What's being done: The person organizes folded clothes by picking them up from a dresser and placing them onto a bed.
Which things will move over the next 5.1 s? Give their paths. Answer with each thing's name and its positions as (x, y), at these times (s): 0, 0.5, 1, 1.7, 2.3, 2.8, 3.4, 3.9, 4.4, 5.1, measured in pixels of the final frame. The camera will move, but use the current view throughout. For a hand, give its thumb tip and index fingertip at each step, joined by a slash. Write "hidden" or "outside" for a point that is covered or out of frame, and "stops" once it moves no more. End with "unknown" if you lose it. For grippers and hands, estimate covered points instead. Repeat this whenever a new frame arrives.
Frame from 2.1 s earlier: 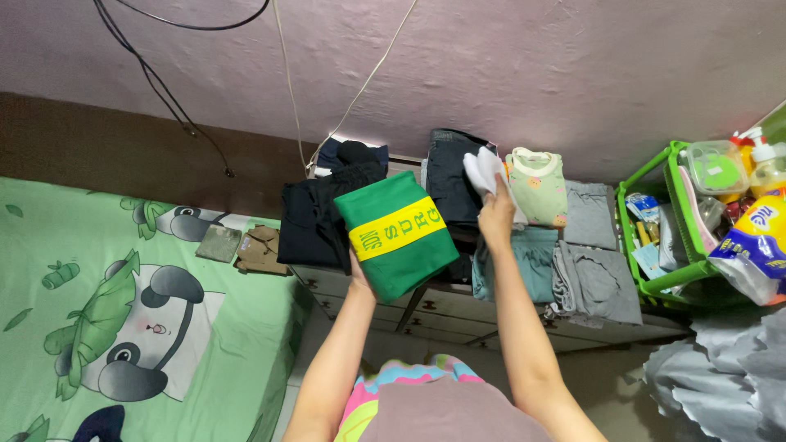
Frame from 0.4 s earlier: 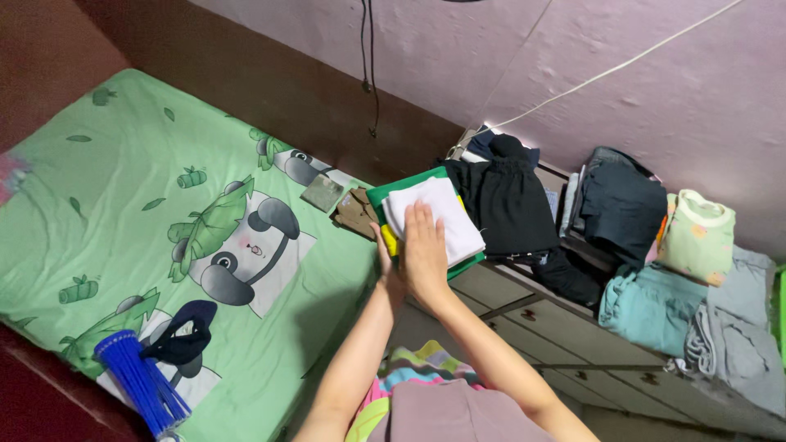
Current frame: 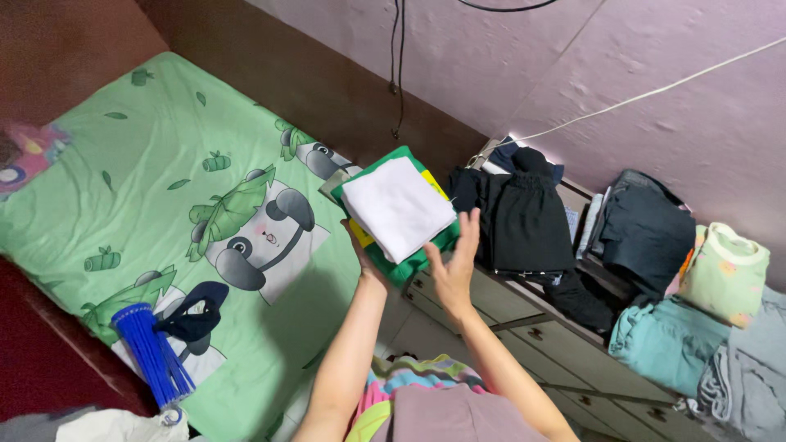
green folded garment with yellow stripe: (395, 221) (358, 189) (339, 166) (366, 201) (371, 210) stops
white folded garment: (398, 207) (355, 178) (329, 152) (362, 195) (368, 207) (386, 214) stops
left hand: (341, 221)/(376, 195) (313, 198)/(338, 179) (285, 155)/(323, 149) (347, 195)/(348, 187) (353, 204)/(350, 198) (371, 209)/(371, 196) (369, 212)/(368, 200) (358, 215)/(365, 206) (386, 214)/(405, 200) (508, 259)/(534, 250)
right hand: (428, 244)/(464, 215) (391, 210)/(391, 197) (385, 181)/(386, 172) (385, 204)/(397, 200) (388, 214)/(398, 209) (375, 214)/(383, 204) (376, 219)/(385, 209) (380, 221)/(387, 210) (427, 243)/(437, 222) (584, 318)/(588, 292)

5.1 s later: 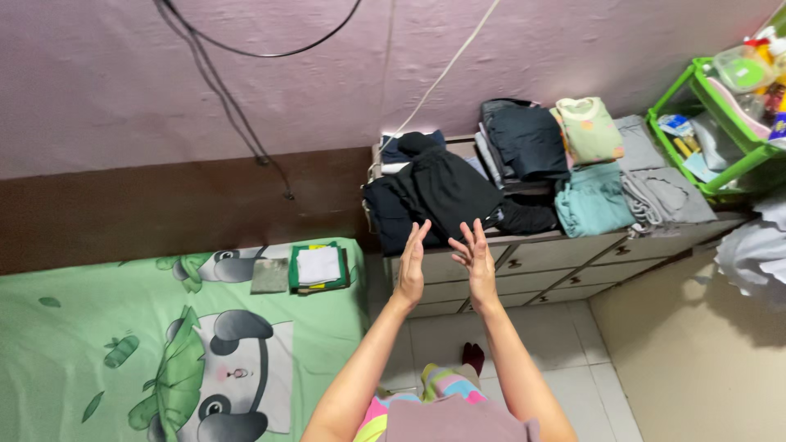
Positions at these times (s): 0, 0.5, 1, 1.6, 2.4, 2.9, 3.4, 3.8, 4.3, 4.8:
dark navy folded garment: (529, 142) (529, 142) (529, 142) (517, 154) (534, 148) (526, 151) (575, 126) (612, 123) (613, 126) (598, 126)
left hand: (416, 242)/(428, 222) (488, 181)/(494, 168) (490, 157)/(492, 150) (504, 145)/(489, 146) (532, 144)/(526, 136) (526, 148)/(518, 144) (563, 134)/(563, 123) (591, 131)/(593, 123) (603, 127)/(588, 122) (584, 128)/(560, 121)
right hand: (483, 241)/(477, 221) (564, 178)/(550, 165) (569, 151)/(572, 143) (542, 154)/(549, 149) (559, 155)/(563, 139) (550, 164)/(554, 145) (622, 138)/(605, 138) (667, 154)/(651, 167) (657, 150)/(640, 158) (650, 155)/(637, 154)

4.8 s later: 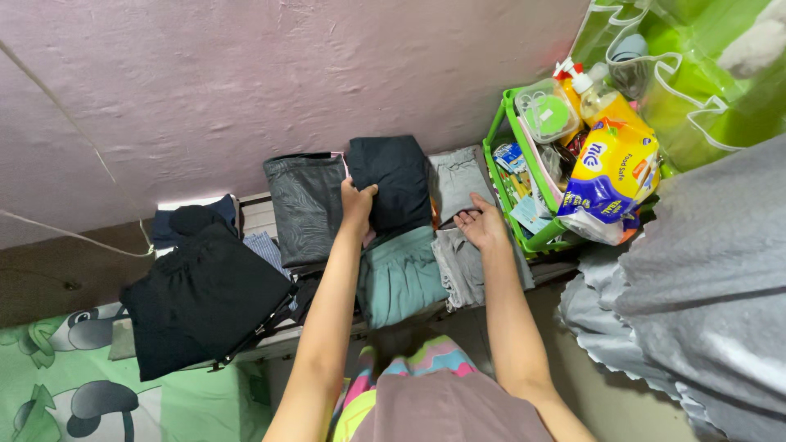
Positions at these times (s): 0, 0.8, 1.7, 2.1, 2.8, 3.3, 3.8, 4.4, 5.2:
dark navy folded garment: (391, 182) (387, 182) (387, 182) (387, 182) (376, 173) (423, 166) (439, 180) (439, 189) (483, 162)
grey folded shorts: (459, 182) (477, 197) (474, 247) (468, 256) stops
left hand: (377, 184)/(359, 172) (474, 207)/(491, 207) (457, 255)/(444, 244) (443, 253)/(417, 247) (371, 193)/(351, 182) (390, 166)/(399, 171) (394, 161)/(444, 161) (399, 170)/(427, 158) (449, 135)/(452, 133)
right hand: (476, 199)/(472, 193) (514, 188)/(494, 182) (517, 243)/(514, 220) (503, 244)/(506, 232) (389, 185)/(403, 166) (436, 186)/(435, 156) (453, 189)/(444, 165) (498, 191)/(501, 181) (503, 189)/(517, 171)

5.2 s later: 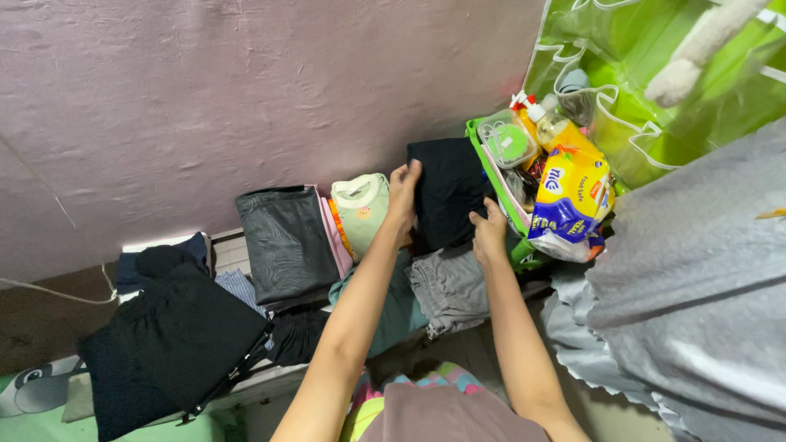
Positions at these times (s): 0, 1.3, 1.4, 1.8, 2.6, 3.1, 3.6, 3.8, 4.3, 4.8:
dark navy folded garment: (450, 190) (426, 195) (418, 216) stops
grey folded shorts: (450, 282) (450, 282) (450, 282) (454, 280) (443, 285) (442, 290) (435, 293) (436, 290) (439, 282) (447, 288)
left hand: (414, 168)/(417, 165) (425, 218)/(424, 213) (422, 220)/(421, 217) (400, 269)/(396, 256) (407, 288)/(398, 270) (409, 293)/(400, 280) (404, 290)/(394, 281) (406, 295)/(402, 290) (435, 274)/(441, 281) (432, 290)/(438, 266)
right hand: (470, 215)/(482, 197) (455, 231)/(448, 215) (450, 247)/(450, 230) (428, 303)/(434, 276) (435, 300)/(443, 273) (430, 346)/(438, 280) (445, 329)/(433, 280) (450, 319)/(443, 281) (446, 308)/(450, 279) (495, 286)/(493, 277)

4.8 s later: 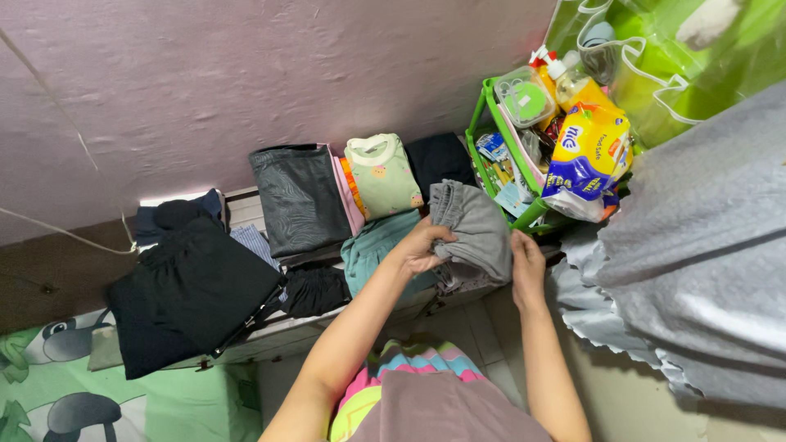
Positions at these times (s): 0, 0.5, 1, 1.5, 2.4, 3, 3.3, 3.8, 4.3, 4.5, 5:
grey folded shorts: (470, 228) (479, 218) (486, 112) (470, 124) (456, 123) (456, 123) (456, 123) (456, 123) (456, 123) (456, 123) hidden
light grey folded shorts with small logo: (467, 280) (467, 280) (467, 280) (467, 280) (467, 280) (474, 231) (474, 234) (471, 188) (460, 190) (462, 188) (465, 116)
left hand: (452, 235)/(459, 212) (440, 212)/(448, 199) (447, 101)/(438, 84) (423, 133)/(426, 125) (447, 277)/(461, 245) (443, 273)/(458, 253) (445, 279)/(458, 255) (472, 256)/(438, 252) (431, 186)/(435, 175) (437, 184)/(449, 175) (444, 109)/(438, 105)
right hand: (514, 235)/(512, 228) (501, 233)/(496, 217) (481, 161)/(489, 146) (468, 179)/(471, 176) (505, 236)/(513, 230) (498, 242)/(512, 240) (490, 244)/(494, 239) (500, 199)/(509, 186) (467, 240)/(486, 213) (496, 222)/(496, 206) (480, 151)/(500, 131)

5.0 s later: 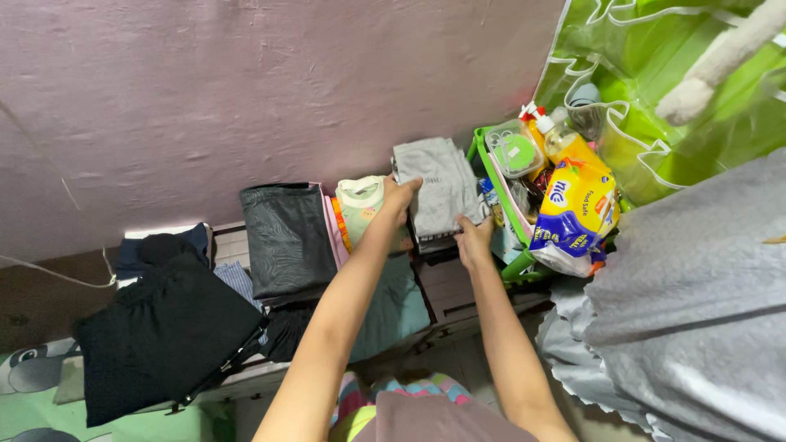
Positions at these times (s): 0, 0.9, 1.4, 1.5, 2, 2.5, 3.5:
dark navy folded garment: hidden hidden hidden hidden (419, 216) (422, 239) hidden
grey folded shorts: hidden hidden hidden hidden (419, 204) (431, 235) hidden
light grey folded shorts with small logo: (438, 185) (442, 186) (440, 190) (441, 191) (465, 190) (482, 225) (274, 388)
brown folded garment with white lettering: hidden hidden hidden hidden (414, 227) (407, 238) (227, 421)
left hand: (422, 172)/(418, 166) (422, 197)/(417, 177) (418, 230)/(416, 228) (424, 243)/(422, 238) (437, 228)/(450, 223) (429, 211)/(447, 198) (231, 352)/(271, 325)
right hand: (455, 215)/(476, 196) (473, 223)/(464, 244) (449, 210)/(457, 211) (454, 208)/(459, 208) (475, 214)/(468, 211) (490, 259)/(480, 248) (321, 309)/(291, 319)

